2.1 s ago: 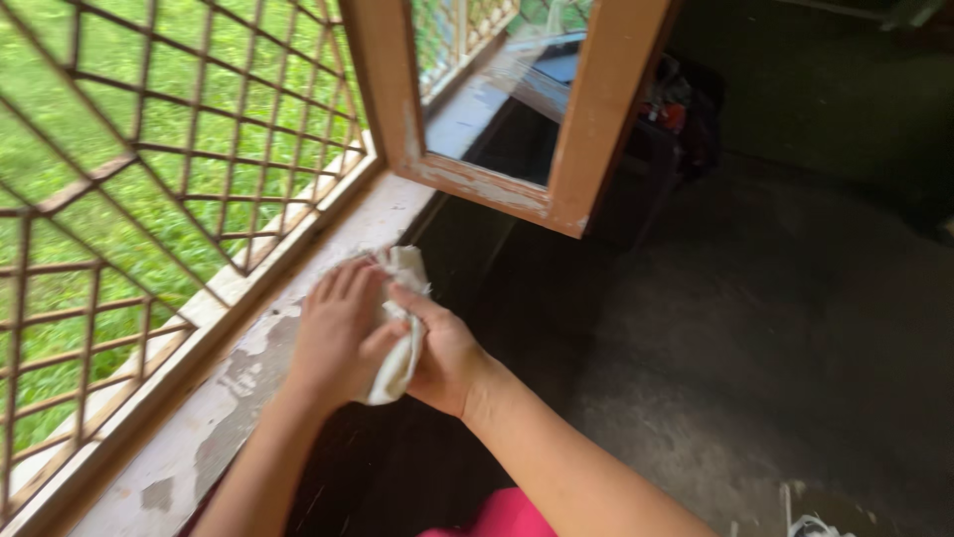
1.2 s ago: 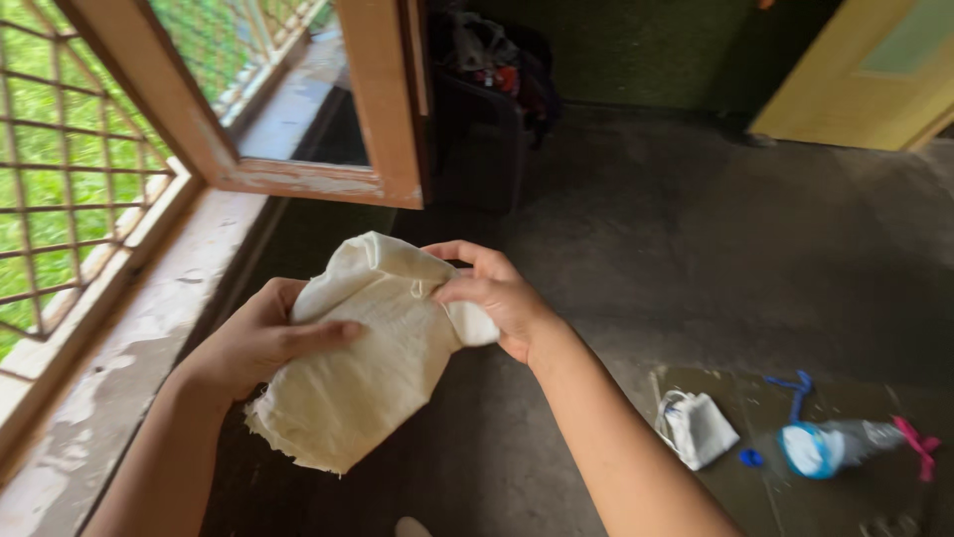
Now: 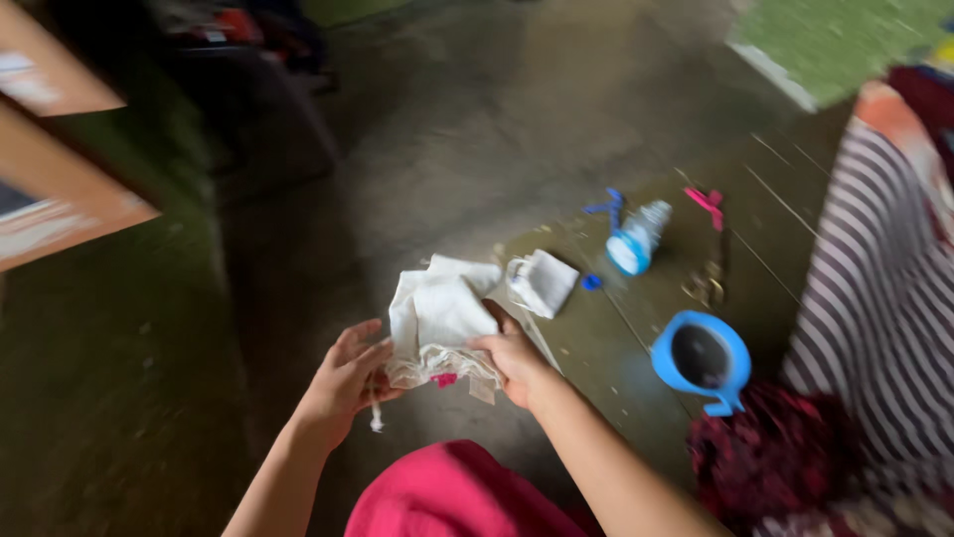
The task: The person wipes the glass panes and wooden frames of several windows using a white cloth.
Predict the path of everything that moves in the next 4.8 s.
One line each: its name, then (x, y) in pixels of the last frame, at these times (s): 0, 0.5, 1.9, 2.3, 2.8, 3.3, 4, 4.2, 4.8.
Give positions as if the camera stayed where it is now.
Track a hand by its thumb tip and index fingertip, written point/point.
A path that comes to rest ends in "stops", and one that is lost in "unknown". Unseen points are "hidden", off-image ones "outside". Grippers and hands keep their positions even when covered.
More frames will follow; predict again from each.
folded white cloth: (441, 321) (513, 309) (489, 211) (529, 230) (530, 238) (530, 238) hidden hidden hidden
white rag with drawstring: (543, 282) (543, 282) (558, 238) (600, 290) (492, 297) (318, 332) (220, 139) (178, 72) (76, 30)
left hand: (386, 346)/(378, 329) (504, 314)/(507, 294) (492, 222)/(482, 207) (528, 265)/(509, 261) (513, 234)/(506, 242) (266, 227)/(243, 240) outside outside outside
right hand: (468, 342)/(471, 303) (573, 329)/(571, 303) (588, 235)/(603, 213) (617, 256)/(637, 251) (535, 249)/(569, 205) (306, 298)/(295, 286) (142, 105)/(133, 72) (98, 39)/outside outside

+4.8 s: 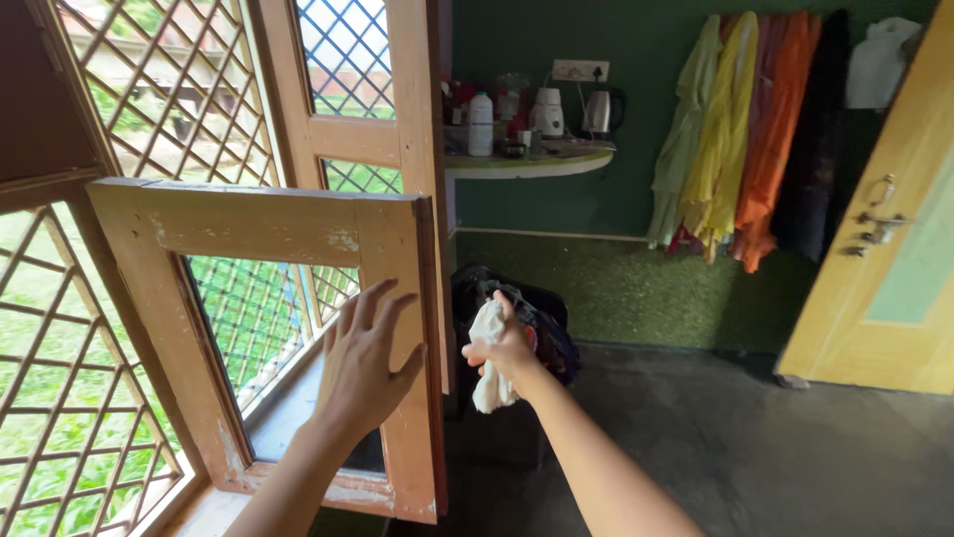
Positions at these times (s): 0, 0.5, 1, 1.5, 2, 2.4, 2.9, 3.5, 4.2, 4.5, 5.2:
white rag with drawstring: (490, 352) (470, 364) (365, 418) outside hidden hidden hidden hidden outside outside outside
brown wooden glass-paned shutter: (283, 351) (313, 333) (230, 371) outside (128, 422) stops
left hand: (420, 347)/(411, 294) (436, 336)/(421, 281) (335, 358)/(272, 340) outside unknown
right hand: (468, 353)/(498, 291) (442, 357)/(439, 318) (339, 446)/(348, 405) outside unknown

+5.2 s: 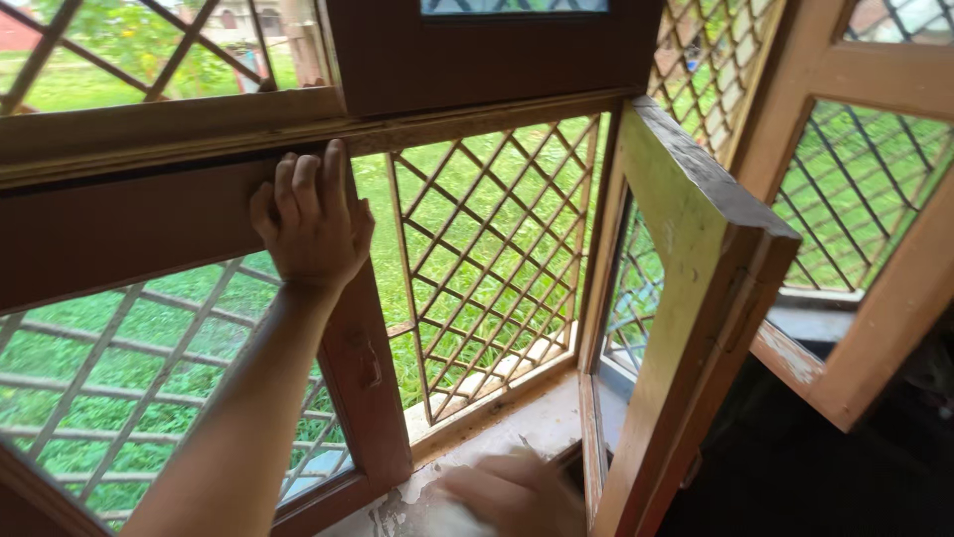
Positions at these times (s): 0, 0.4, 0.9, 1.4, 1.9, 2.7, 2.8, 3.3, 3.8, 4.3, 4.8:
white rag with drawstring: (455, 518) (562, 405) (663, 355) (580, 342) (480, 305) (378, 277) (370, 273) (447, 403) (445, 482) (421, 447) (422, 451)
brown wooden glass-paned shutter: (656, 306) (643, 295) (612, 319) (565, 311) (553, 279) (499, 279) (495, 279) (478, 281) (508, 260) stops
brown wooden glass-paned shutter: (171, 388) (186, 368) (173, 385) stops
left hand: (359, 200)/(334, 152) (370, 201)/(339, 166) (392, 206)/(358, 170) (587, 273)/(537, 162) (485, 240)/(460, 157) (368, 198)/(337, 147) (362, 195)/(343, 142) (360, 193)/(356, 143) (423, 245)/(423, 198) (411, 253)/(407, 214) (403, 252)/(401, 218)
right hand: (454, 445)/(472, 405) (533, 392)/(591, 338) (606, 342)/(635, 331) (532, 340)/(590, 276) (446, 310)/(475, 238) (364, 284)/(397, 215) (355, 281)/(384, 210) (442, 369)/(471, 359) (420, 455)/(444, 449) (427, 455)/(433, 444) (434, 458)/(436, 451)

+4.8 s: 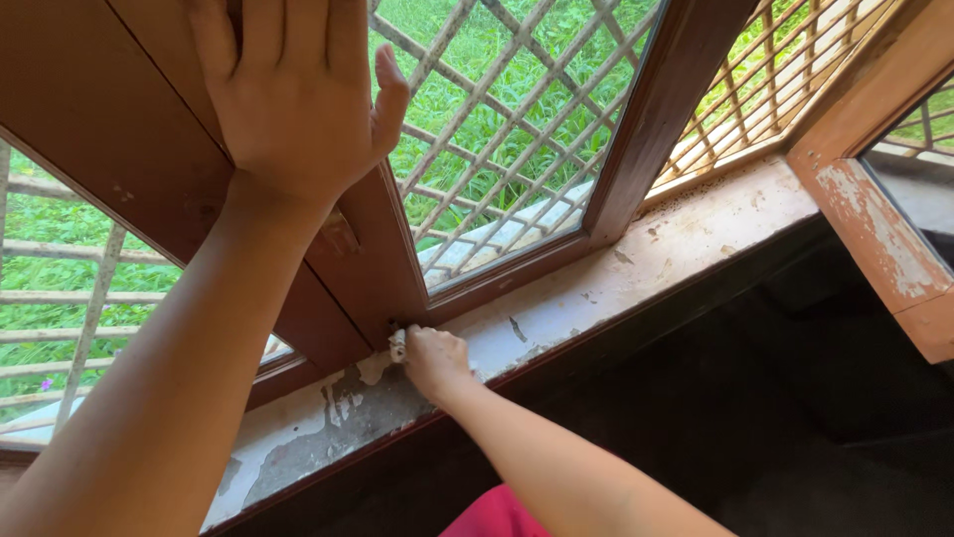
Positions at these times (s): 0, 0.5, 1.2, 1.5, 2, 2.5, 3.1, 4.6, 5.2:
white rag with drawstring: (398, 346) (433, 389) (344, 405) (197, 405) outside outside outside outside outside
left hand: (350, 78)/outside (386, 82)/outside (275, 372)/(265, 324) (116, 355)/(102, 343) outside outside outside outside outside
right hand: (412, 356)/(416, 347) (425, 345)/(446, 330) (375, 339)/(378, 308) (214, 378)/(233, 320) outside outside outside outside outside

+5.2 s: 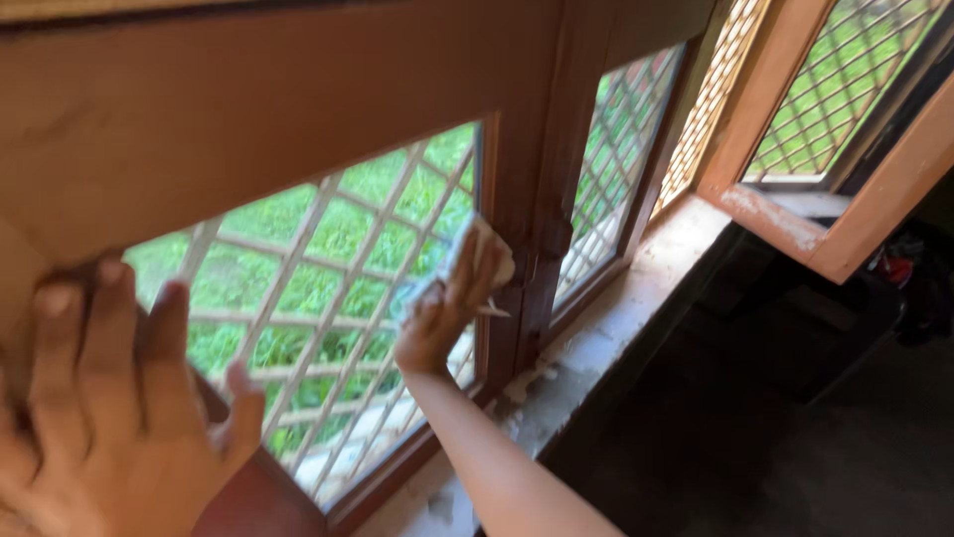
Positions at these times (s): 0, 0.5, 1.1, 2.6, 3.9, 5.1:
white rag with drawstring: (470, 268) (291, 357) (250, 383) (446, 390) (347, 498) (304, 270)
left hand: (239, 366)/(166, 296) (240, 411)/(193, 344) (270, 488)/(203, 429) (276, 471)/(311, 377) (299, 456)/(320, 355) (299, 517)/(300, 396)
right hand: (446, 285)/(469, 226) (249, 434)/(228, 393) (214, 482)/(198, 424) (437, 352)/(464, 371) (377, 453)/(419, 412) (225, 381)/(219, 327)

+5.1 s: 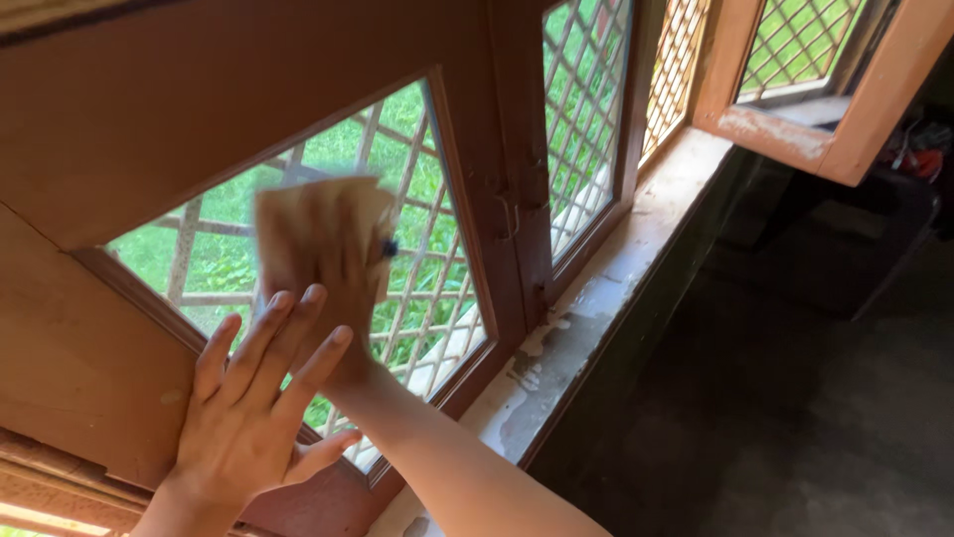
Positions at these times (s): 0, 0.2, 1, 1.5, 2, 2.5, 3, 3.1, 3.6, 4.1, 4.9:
white rag with drawstring: (320, 231) (402, 332) (564, 298) (644, 122) (550, 78) (621, 18) (561, 59) (564, 51) (627, 40) (568, 147) (589, 212)
left hand: (362, 421)/(342, 323) (369, 385)/(346, 306) (544, 272)/(531, 272) (630, 124)/(624, 89) (575, 113)/(574, 78) (575, 89)/(565, 67) (577, 76)/(561, 37) (580, 80)/(560, 38) (579, 82)/(560, 56) (588, 104)/(590, 73) (629, 165)/(644, 123)
right hand: (275, 337)/(260, 290) (395, 369)/(378, 345) (597, 315)/(576, 298) (611, 149)/(612, 130) (517, 108)/(535, 75) (602, 28)/outside (541, 106)/(556, 58) (542, 93)/(555, 38) (615, 63)/(629, 23) (553, 161)/(547, 158) (590, 208)/(601, 193)

